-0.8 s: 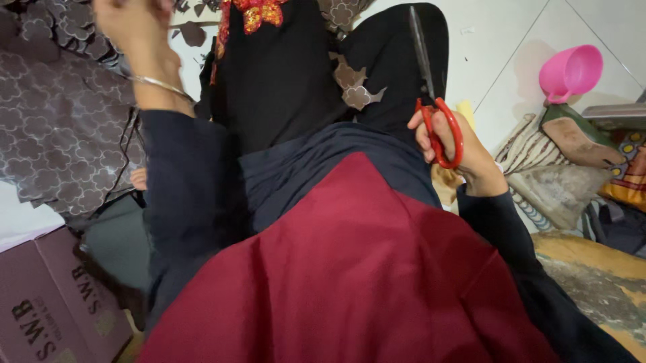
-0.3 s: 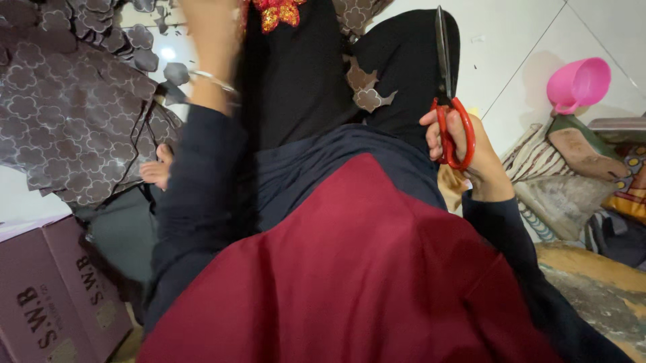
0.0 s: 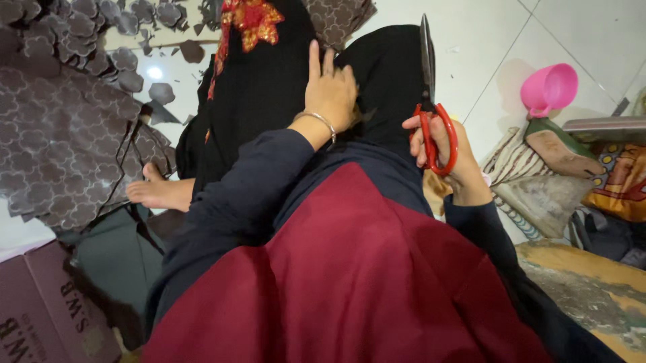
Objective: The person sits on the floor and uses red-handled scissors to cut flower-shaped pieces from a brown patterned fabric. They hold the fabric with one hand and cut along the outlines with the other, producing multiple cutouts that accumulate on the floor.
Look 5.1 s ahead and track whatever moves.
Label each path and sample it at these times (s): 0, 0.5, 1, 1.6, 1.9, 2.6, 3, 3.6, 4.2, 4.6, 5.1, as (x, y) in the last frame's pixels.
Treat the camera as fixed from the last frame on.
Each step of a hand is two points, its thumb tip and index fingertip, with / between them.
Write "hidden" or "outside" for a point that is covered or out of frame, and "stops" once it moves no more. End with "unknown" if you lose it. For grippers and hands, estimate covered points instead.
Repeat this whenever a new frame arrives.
red-handled scissors: (429, 102) (429, 89) (421, 85) (405, 98) (400, 101) (388, 107) (388, 106) (390, 106) (391, 106) stops
small brown flower-patterned fabric piece: (370, 99) (407, 88) (393, 94) (366, 64) (364, 56) (361, 59) (366, 64) stops
left hand: (352, 96)/(344, 62) (400, 83)/(396, 80) (381, 84)/(378, 89) (369, 67)/(366, 64) (369, 60)/(365, 65) (369, 59)/(365, 69) (375, 67)/(368, 75) stops
right hand: (438, 118)/(410, 128) (410, 112)/(407, 104) (394, 105)/(405, 97) (391, 117)/(388, 108) (396, 119)/(384, 120) (385, 125)/(372, 121) (387, 121)/(371, 123) (395, 126)/(379, 132) (404, 126)/(381, 134) (408, 129)/(381, 137) (410, 129)/(390, 139)

